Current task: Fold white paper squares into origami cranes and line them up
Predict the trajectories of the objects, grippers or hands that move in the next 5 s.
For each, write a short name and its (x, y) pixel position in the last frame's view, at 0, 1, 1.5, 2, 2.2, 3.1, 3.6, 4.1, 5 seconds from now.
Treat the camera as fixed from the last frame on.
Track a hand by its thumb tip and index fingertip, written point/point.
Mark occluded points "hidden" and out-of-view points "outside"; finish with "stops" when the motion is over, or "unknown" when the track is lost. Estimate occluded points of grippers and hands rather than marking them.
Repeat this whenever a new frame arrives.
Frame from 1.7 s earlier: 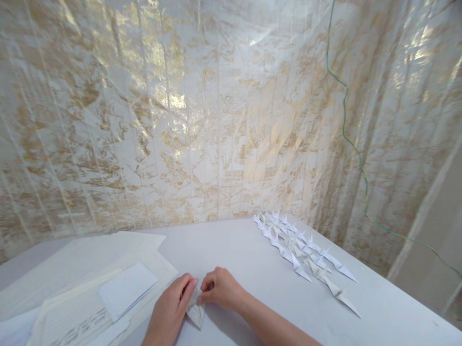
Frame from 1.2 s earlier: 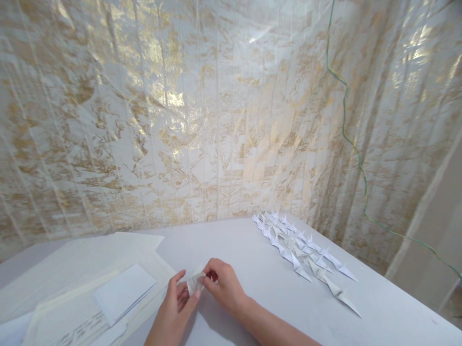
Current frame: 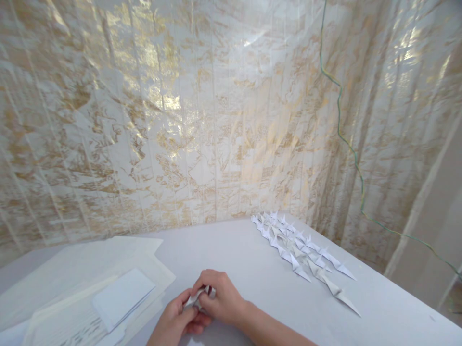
partly folded white paper crane: (193, 299) (192, 286) (191, 290) (190, 285) (191, 295) (193, 304) stops
left hand: (205, 301)/(206, 293) (195, 289)/(198, 296) (195, 291)/(197, 302) (193, 287)/(195, 287) (193, 285)/(193, 277) (195, 286)/(193, 300) (198, 288)/(191, 306) stops
right hand: (203, 298)/(191, 301) (197, 289)/(193, 284) (194, 283)/(196, 290) (194, 288)/(195, 283) (199, 284)/(195, 285) (206, 282)/(194, 287) (203, 286)/(196, 288) (204, 279)/(195, 281) (207, 278)/(200, 283)

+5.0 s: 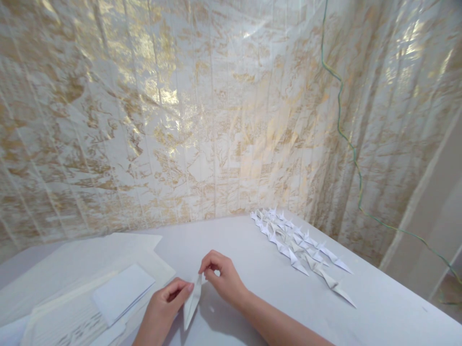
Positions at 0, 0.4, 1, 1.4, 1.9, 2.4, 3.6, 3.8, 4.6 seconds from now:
partly folded white paper crane: (193, 301) (193, 304) (194, 302) (194, 302) (191, 290) (195, 285) (199, 285) (197, 283) (191, 287)
left hand: (196, 284)/(190, 300) (197, 289)/(193, 300) (198, 288)/(195, 299) (198, 288)/(194, 298) (201, 285)/(204, 282) (200, 281)/(205, 286) (197, 289)/(205, 284) (196, 282)/(199, 280) (197, 285)/(195, 284)
right hand: (207, 273)/(200, 277) (194, 282)/(197, 285) (198, 279)/(198, 279) (198, 277)/(200, 275) (197, 278)/(198, 279) (196, 277)/(200, 277) (203, 269)/(202, 275) (202, 269)/(199, 273) (197, 281)/(200, 281)

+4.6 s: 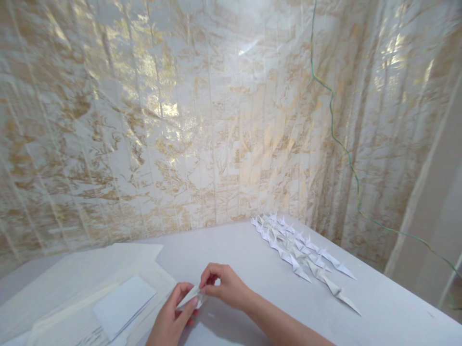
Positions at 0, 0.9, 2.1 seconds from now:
partly folded white paper crane: (193, 297) (192, 302) (185, 288)
left hand: (198, 295)/(196, 294) (191, 296)/(190, 303) (183, 285)/(179, 296)
right hand: (199, 291)/(202, 291) (194, 292)/(200, 294) (214, 253)/(215, 262)

